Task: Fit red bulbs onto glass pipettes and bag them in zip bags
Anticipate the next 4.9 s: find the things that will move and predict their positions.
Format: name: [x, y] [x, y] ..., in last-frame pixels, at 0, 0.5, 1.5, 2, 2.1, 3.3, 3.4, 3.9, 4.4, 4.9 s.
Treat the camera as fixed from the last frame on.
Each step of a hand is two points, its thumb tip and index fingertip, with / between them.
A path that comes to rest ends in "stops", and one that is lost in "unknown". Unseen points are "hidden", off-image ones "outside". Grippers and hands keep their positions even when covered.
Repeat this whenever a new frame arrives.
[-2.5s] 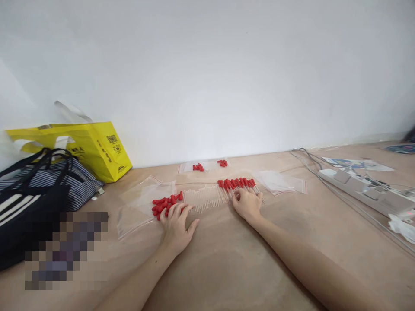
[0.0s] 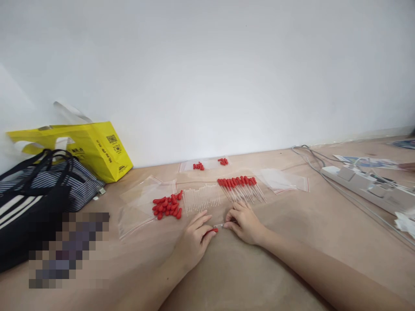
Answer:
red rubber bulb: [214, 231] [210, 222] [213, 231] [210, 226] [206, 225] [205, 228] [204, 228] [221, 184] hidden hidden
clear glass pipette: [222, 225] [222, 218] [220, 230] [218, 226] [220, 224] [220, 227] [219, 227] [227, 194] hidden hidden
left hand: [212, 230]/[215, 232] [208, 226]/[214, 218] [213, 232]/[219, 234] [213, 227]/[217, 221] [209, 226]/[212, 223] [209, 229]/[210, 231] [208, 228]/[209, 230] [191, 212]/[188, 203] [181, 213]/[176, 213] [181, 210]/[178, 215]
right hand: [225, 224]/[229, 223] [227, 221]/[221, 219] [231, 230]/[222, 232] [222, 226]/[219, 227] [223, 225]/[221, 224] [227, 227]/[225, 228] [225, 230]/[224, 230] [228, 194]/[227, 193] [221, 194]/[222, 197] [221, 193]/[223, 194]

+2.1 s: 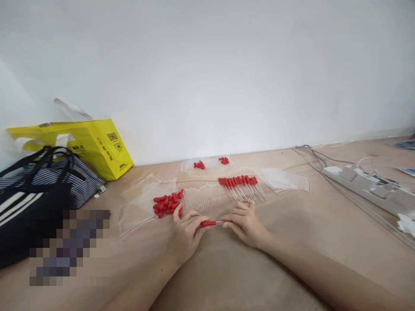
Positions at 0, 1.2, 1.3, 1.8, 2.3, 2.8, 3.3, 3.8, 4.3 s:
red rubber bulb: [207, 224] [206, 227] [205, 226] [222, 182] hidden hidden hidden hidden hidden
clear glass pipette: [221, 223] [221, 226] [220, 226] [229, 193] hidden hidden hidden hidden hidden
left hand: [210, 225]/[213, 221] [210, 228]/[211, 230] [210, 226]/[210, 229] [192, 210]/[189, 201] [182, 211]/[177, 211] [182, 209]/[179, 213] [211, 235]/[212, 229] [206, 227]/[211, 226] [207, 228]/[213, 220]
right hand: [224, 224]/[222, 222] [228, 226]/[226, 227] [226, 229]/[225, 229] [229, 193]/[228, 192] [222, 193]/[223, 196] [222, 191]/[224, 193] [226, 192]/[224, 193] [245, 217]/[249, 220] [235, 226]/[230, 221]

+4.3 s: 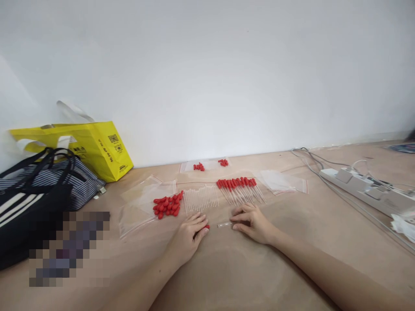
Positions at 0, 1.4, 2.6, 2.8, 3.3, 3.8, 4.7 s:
red rubber bulb: [207, 226] [208, 221] [212, 231] [212, 232] [205, 229] [215, 188] [216, 185]
clear glass pipette: [228, 224] [219, 221] [220, 230] [219, 231] [219, 226] [223, 199] hidden
left hand: [206, 229]/[212, 221] [207, 224]/[211, 223] [213, 232]/[215, 236] [213, 233]/[216, 238] [209, 230]/[209, 233] [199, 218]/[195, 203] [174, 207]/[172, 206]
right hand: [234, 227]/[229, 222] [229, 228]/[220, 223] [232, 231]/[222, 231] [228, 232]/[220, 234] [225, 228]/[221, 227] [225, 203]/[225, 206] [218, 195]/[220, 197]

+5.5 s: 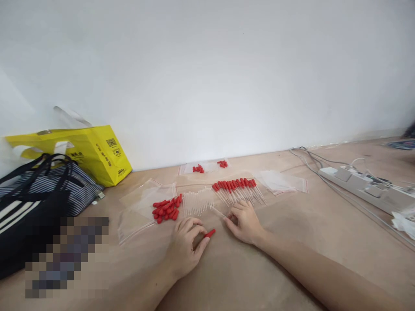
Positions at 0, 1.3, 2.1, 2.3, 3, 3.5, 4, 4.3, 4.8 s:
red rubber bulb: [210, 234] [208, 225] [209, 234] [209, 234] [207, 232] [216, 188] hidden hidden hidden
clear glass pipette: [221, 214] [219, 224] [218, 232] [218, 232] [220, 229] [224, 197] hidden hidden hidden
left hand: [205, 236]/[206, 236] [206, 228]/[210, 227] [210, 236]/[214, 238] [210, 236]/[214, 239] [208, 230]/[209, 234] [194, 218]/[191, 208] [178, 209]/[174, 205] [176, 208]/[172, 207] [178, 195]/[176, 198]
right hand: [226, 218]/[230, 221] [226, 225]/[221, 228] [227, 232]/[223, 235] [226, 232]/[222, 236] [222, 231]/[221, 230] [228, 198]/[226, 195] [219, 195]/[220, 196] [219, 197]/[221, 199] [233, 221]/[236, 224]

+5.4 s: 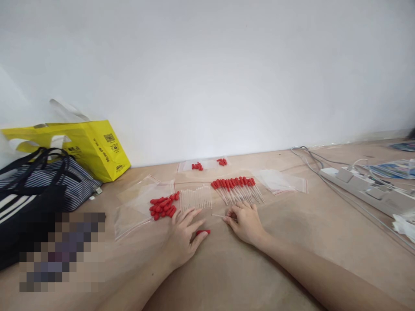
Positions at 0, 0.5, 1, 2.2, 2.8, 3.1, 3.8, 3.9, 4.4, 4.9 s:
red rubber bulb: [204, 232] [204, 224] [204, 222] [204, 227] [200, 229] [213, 192] [214, 185] stops
clear glass pipette: [222, 217] [220, 220] [215, 223] [217, 225] [215, 227] [224, 201] hidden hidden hidden hidden
left hand: [205, 231]/[207, 224] [202, 225]/[208, 225] [202, 223]/[206, 225] [208, 232]/[209, 228] [205, 229]/[206, 231] [198, 218]/[194, 203] [175, 199]/[173, 200] [177, 197]/[175, 199] [178, 193]/[176, 195] [178, 190]/[174, 190]
right hand: [226, 217]/[229, 219] [228, 219]/[223, 218] [223, 227]/[217, 226] [222, 225]/[217, 227] [221, 229]/[215, 228] [227, 207]/[222, 205] [219, 194]/[220, 196] [214, 196]/[217, 198] [212, 197]/[215, 199] [211, 195]/[217, 196]

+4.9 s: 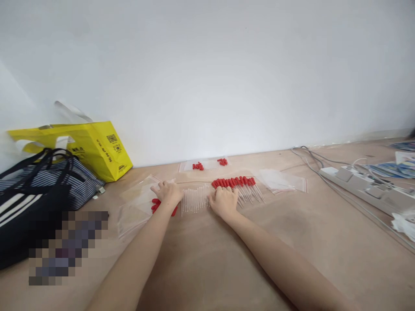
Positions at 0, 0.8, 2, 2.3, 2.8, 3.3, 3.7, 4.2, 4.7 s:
red rubber bulb: hidden [203, 231] [209, 226] [209, 225] [210, 230] [212, 231] [208, 224] [208, 228] [207, 228]
clear glass pipette: hidden [219, 199] [221, 223] [218, 224] [218, 228] [218, 224] [218, 222] [217, 228] [218, 226]
left hand: [179, 190]/[175, 190] [206, 230]/[208, 226] [207, 228]/[213, 225] [208, 227]/[212, 227] [210, 230]/[214, 232] [213, 232]/[216, 234] [208, 226]/[211, 226] stops
right hand: [211, 195]/[217, 195] [220, 202]/[222, 202] [227, 221]/[226, 225] [223, 224]/[222, 229] [224, 226]/[221, 230] [223, 224]/[221, 226] [224, 223]/[223, 226] [222, 228]/[219, 231] [220, 225]/[217, 223]

